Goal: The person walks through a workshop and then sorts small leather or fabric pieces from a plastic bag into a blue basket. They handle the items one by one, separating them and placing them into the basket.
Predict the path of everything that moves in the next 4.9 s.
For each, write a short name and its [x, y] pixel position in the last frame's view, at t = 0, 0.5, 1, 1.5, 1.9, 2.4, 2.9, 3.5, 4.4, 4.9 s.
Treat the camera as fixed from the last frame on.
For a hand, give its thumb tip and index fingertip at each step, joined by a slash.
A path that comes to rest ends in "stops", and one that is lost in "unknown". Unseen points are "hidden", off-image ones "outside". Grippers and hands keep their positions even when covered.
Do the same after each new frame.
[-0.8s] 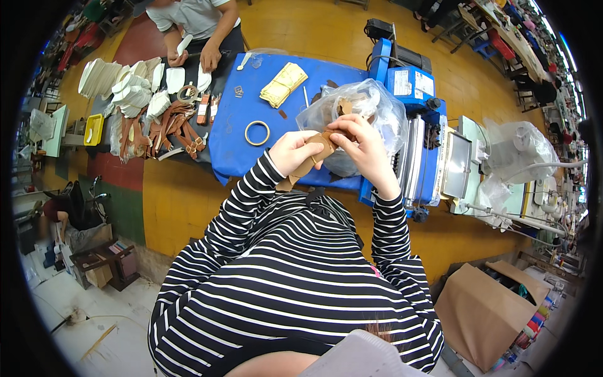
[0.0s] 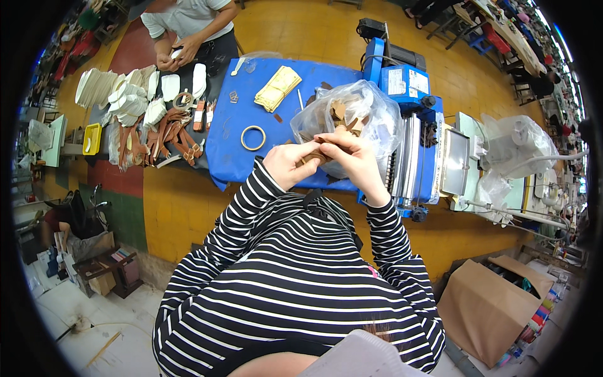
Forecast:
bunch of brown leather strips: [312, 156] [344, 154] [251, 150] [289, 165] [294, 170] [292, 164] [290, 159] [273, 168] [255, 167] [259, 169]
left hand: [315, 160]/[320, 151] [335, 170]/[340, 158] [252, 158]/[252, 146] [290, 167]/[287, 159] [291, 176]/[290, 165] [290, 178]/[278, 148] [288, 171]/[276, 161] [280, 168]/[276, 159] [258, 168]/[258, 160] [264, 174]/[264, 162]
right hand: [328, 145]/[319, 139] [379, 124]/[366, 124] [388, 124]/[394, 113] [377, 150]/[374, 145] [324, 189]/[321, 184] [302, 195]/[298, 188] [292, 144]/[292, 134] [302, 125]/[306, 122] [296, 158]/[298, 151] [281, 166]/[285, 163]

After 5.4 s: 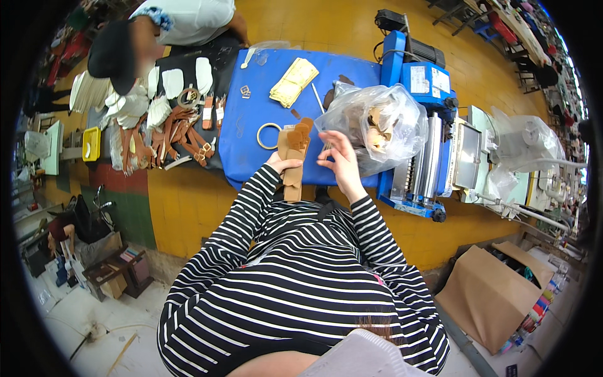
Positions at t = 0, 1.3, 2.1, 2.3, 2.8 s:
bunch of brown leather strips: [294, 156] [364, 203] [415, 176] [442, 151] [386, 120]
left hand: [300, 163]/[301, 150] [368, 217]/[366, 202] [345, 107]/[345, 116] [327, 115]/[316, 103] [344, 147]/[359, 139]
right hand: [330, 149]/[328, 137] [392, 194]/[397, 160] [433, 188]/[434, 177] [447, 167]/[442, 159] [396, 127]/[409, 115]

